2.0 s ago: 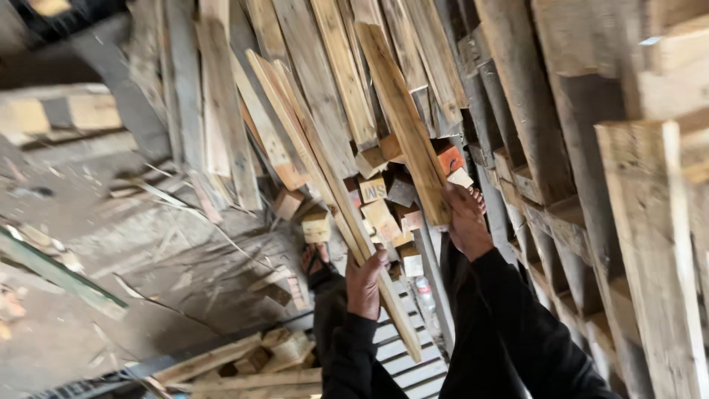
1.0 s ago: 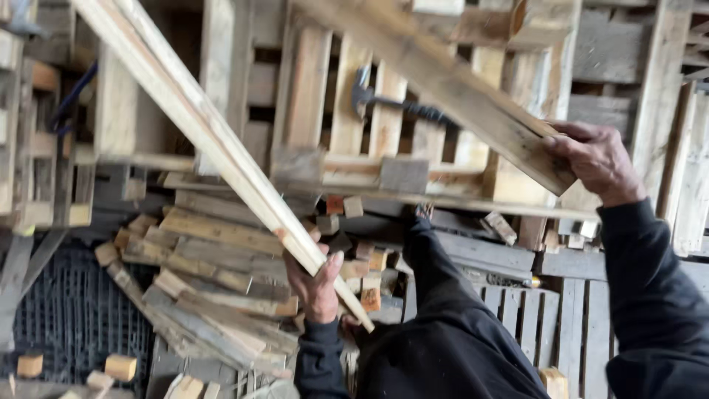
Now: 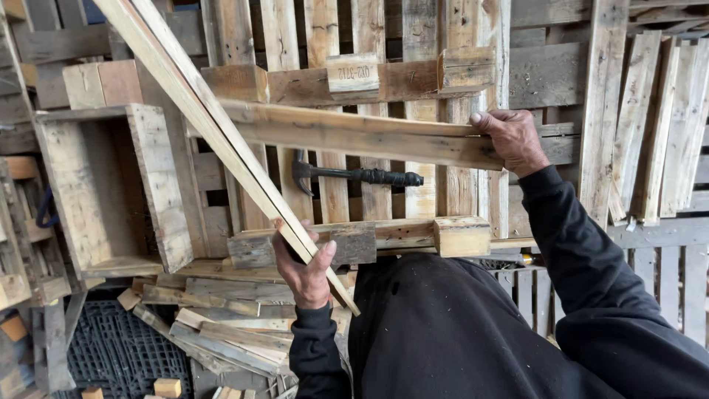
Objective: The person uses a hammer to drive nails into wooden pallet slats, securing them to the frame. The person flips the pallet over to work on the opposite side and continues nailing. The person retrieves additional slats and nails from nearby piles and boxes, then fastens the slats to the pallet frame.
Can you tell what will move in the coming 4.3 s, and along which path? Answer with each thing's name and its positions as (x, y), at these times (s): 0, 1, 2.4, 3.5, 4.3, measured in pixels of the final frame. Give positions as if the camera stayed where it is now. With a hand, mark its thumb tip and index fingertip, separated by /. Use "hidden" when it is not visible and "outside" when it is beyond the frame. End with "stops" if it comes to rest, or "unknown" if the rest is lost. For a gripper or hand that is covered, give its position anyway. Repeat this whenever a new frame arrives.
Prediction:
cracked brown wooden slat: (352, 135) (363, 119) (363, 119) (372, 132) (353, 83)
pale wooden slat: (238, 139) (415, 95) (418, 172) (347, 172) (347, 172)
reddish wooden slat with a knot: (222, 150) hidden hidden hidden outside
left hand: (330, 247)/(296, 221) (314, 197)/(293, 143) (385, 196)/(387, 162) (334, 171)/(328, 125) (441, 134)/(442, 77)
right hand: (476, 120)/(480, 134) (237, 162)/(239, 165) (431, 171)/(419, 158) (511, 125)/(510, 120) (492, 96)/(489, 93)

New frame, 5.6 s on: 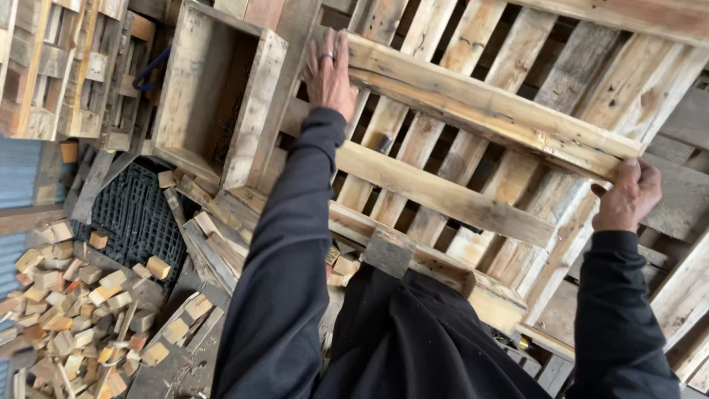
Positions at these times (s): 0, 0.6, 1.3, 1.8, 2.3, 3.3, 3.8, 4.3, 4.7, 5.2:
cracked brown wooden slat: (479, 109) (483, 110) (481, 73) stops
handful of dark nails: hidden hidden (216, 128) (225, 138) (205, 121) (210, 128) (211, 125) (219, 119) (224, 124) (329, 157)
left hand: (359, 87)/(348, 29) (352, 83)/(368, 27) (196, 146)/(194, 141) (204, 145)/(198, 140) (190, 121)/(197, 114) (185, 126)/(183, 116) (187, 120)/(192, 106) (191, 118)/(210, 109) (201, 117)/(209, 115) (315, 129)/(324, 129)
right hand: (638, 151)/(630, 153) (646, 159)/(643, 157) (245, 129)/(242, 123) (226, 148)/(215, 122) (203, 127)/(200, 118) (189, 103)/(193, 100) (187, 91)/(196, 93) (181, 103)/(185, 101) (293, 128)/(299, 133) (409, 182)/(406, 169)

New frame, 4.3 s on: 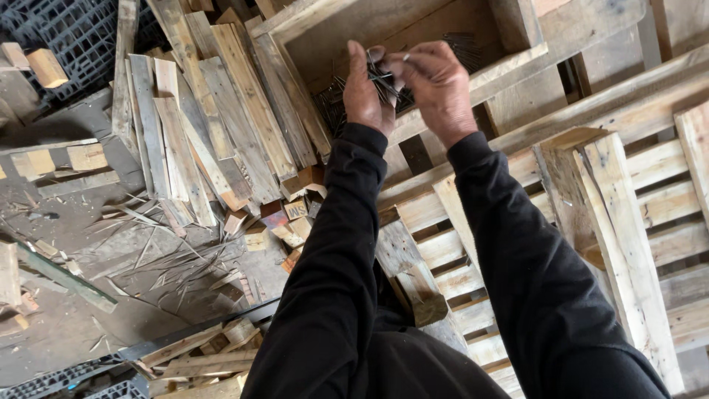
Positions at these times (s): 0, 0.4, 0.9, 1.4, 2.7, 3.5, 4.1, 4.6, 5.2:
pale wooden slat: (471, 249) (471, 249) (471, 249) (471, 249) (435, 286) (413, 310) stops
claw hammer with black grip: (505, 248) (505, 248) (505, 248) (505, 248) (463, 284) outside (513, 398) (529, 389) outside
handful of dark nails: (380, 82) (423, 135) (513, 279) (492, 361) (470, 236) (663, 370) (632, 379) (648, 384) (612, 361)
left hand: (348, 48)/(378, 58) (397, 96)/(419, 112) (523, 240)/(540, 256) (522, 337)/(529, 346) (485, 240)/(474, 243) (673, 388)/(665, 376) (635, 387)/(630, 376) (649, 398)/(647, 386) (618, 375)/(618, 371)
right hand: (392, 57)/(390, 51) (483, 199)/(472, 197) (535, 329)/(532, 308) (515, 389)/(518, 376) (470, 328)/(478, 315) outside outside outside outside

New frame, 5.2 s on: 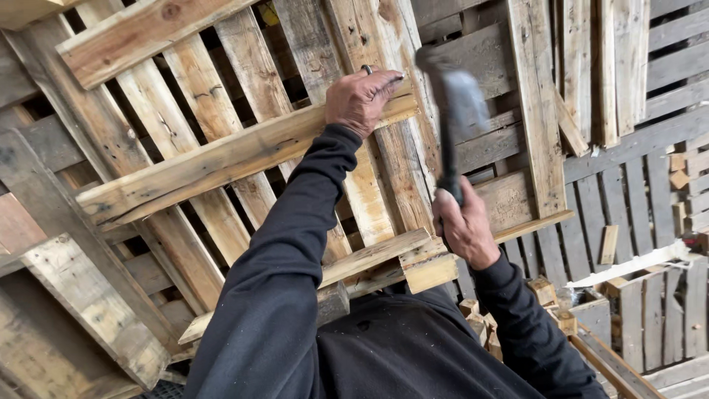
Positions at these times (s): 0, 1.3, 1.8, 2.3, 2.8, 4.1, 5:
claw hammer with black grip: (450, 139) (464, 137) (464, 135) (429, 145) (442, 146) (440, 158) (476, 205)
handful of dark nails: (382, 86) (343, 63) (337, 60) (333, 57) (356, 95) (303, 60) (316, 60)
left hand: (398, 84)/(396, 78) (351, 38)/(343, 17) (339, 41)/(340, 37) (342, 36)/(339, 37) (372, 87)/(368, 85) (305, 42)/(299, 35) (320, 52)/(318, 42)
right hand: (445, 194)/(442, 195) (477, 175)/(466, 181) (480, 163)/(465, 179) (437, 181)/(437, 186) (444, 189)/(446, 195) (456, 187)/(456, 194) (472, 186)/(465, 190)

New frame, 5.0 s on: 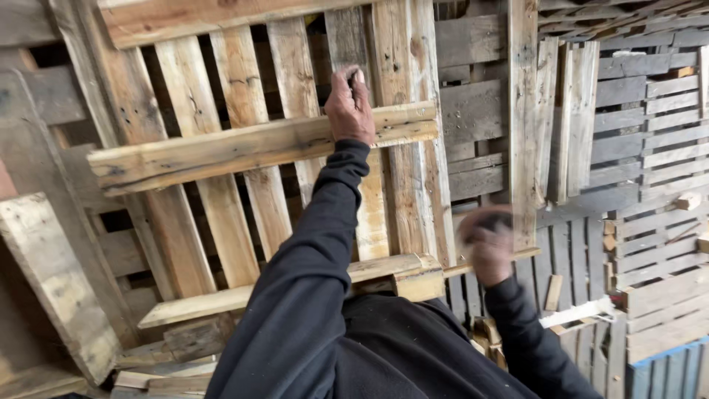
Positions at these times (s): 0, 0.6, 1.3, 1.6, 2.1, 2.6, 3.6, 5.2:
claw hammer with black grip: (487, 225) (457, 190) (327, 149) (285, 162) (277, 167) (220, 130) (210, 84) (246, 107)
handful of dark nails: (351, 81) (355, 81) (226, 207) (114, 162) (129, 151) (137, 145) (118, 124) (119, 108)
left hand: (357, 75)/(357, 67) (366, 67)/(357, 55) (205, 186)/(215, 185) (119, 145)/(132, 145) (136, 139)/(125, 135) (142, 141)/(134, 130) (116, 108)/(110, 109) (112, 94)/(129, 111)
right hand: (479, 211)/(468, 215) (453, 229)/(447, 242) (323, 207)/(324, 203) (297, 203)/(315, 207) (284, 216)/(301, 216) (231, 204)/(251, 197) (233, 156)/(250, 162) (269, 218)/(270, 208)

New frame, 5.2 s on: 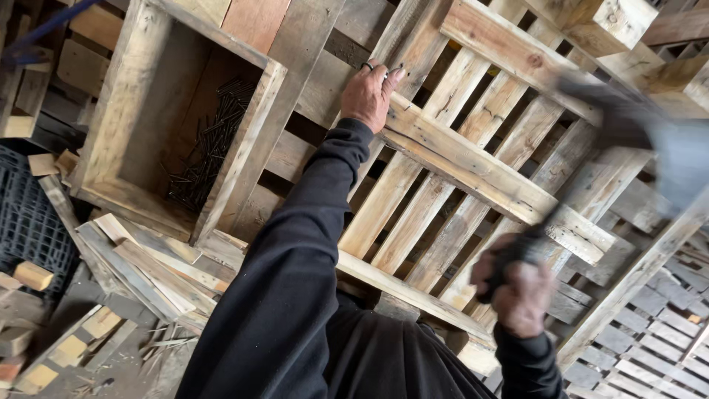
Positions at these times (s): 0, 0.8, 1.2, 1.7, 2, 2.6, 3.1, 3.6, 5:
claw hammer with black grip: (571, 194) (455, 167) (512, 171) (607, 177) (683, 183) (528, 167) (480, 205) (462, 219) (595, 296)
handful of dark nails: (388, 75) (370, 70) (361, 68) (355, 68) (351, 68) (343, 68) (395, 131) (396, 139) hidden
left hand: (402, 67)/(386, 80) (377, 60)/(372, 73) (371, 58)/(358, 63) (369, 57)/(366, 64) (367, 53)/(365, 57) (345, 56)/(351, 60) (409, 131)/(406, 126) (408, 141)/(410, 134) (395, 61)/(386, 67)
right hand: (517, 276)/(494, 258) (454, 202)/(452, 218) (679, 291)/(651, 248) (699, 262)/(670, 213) (630, 218)/(599, 198) (484, 230)/(481, 220) (447, 250)/(451, 241) (443, 269)/(435, 261) (595, 336)/(555, 277)

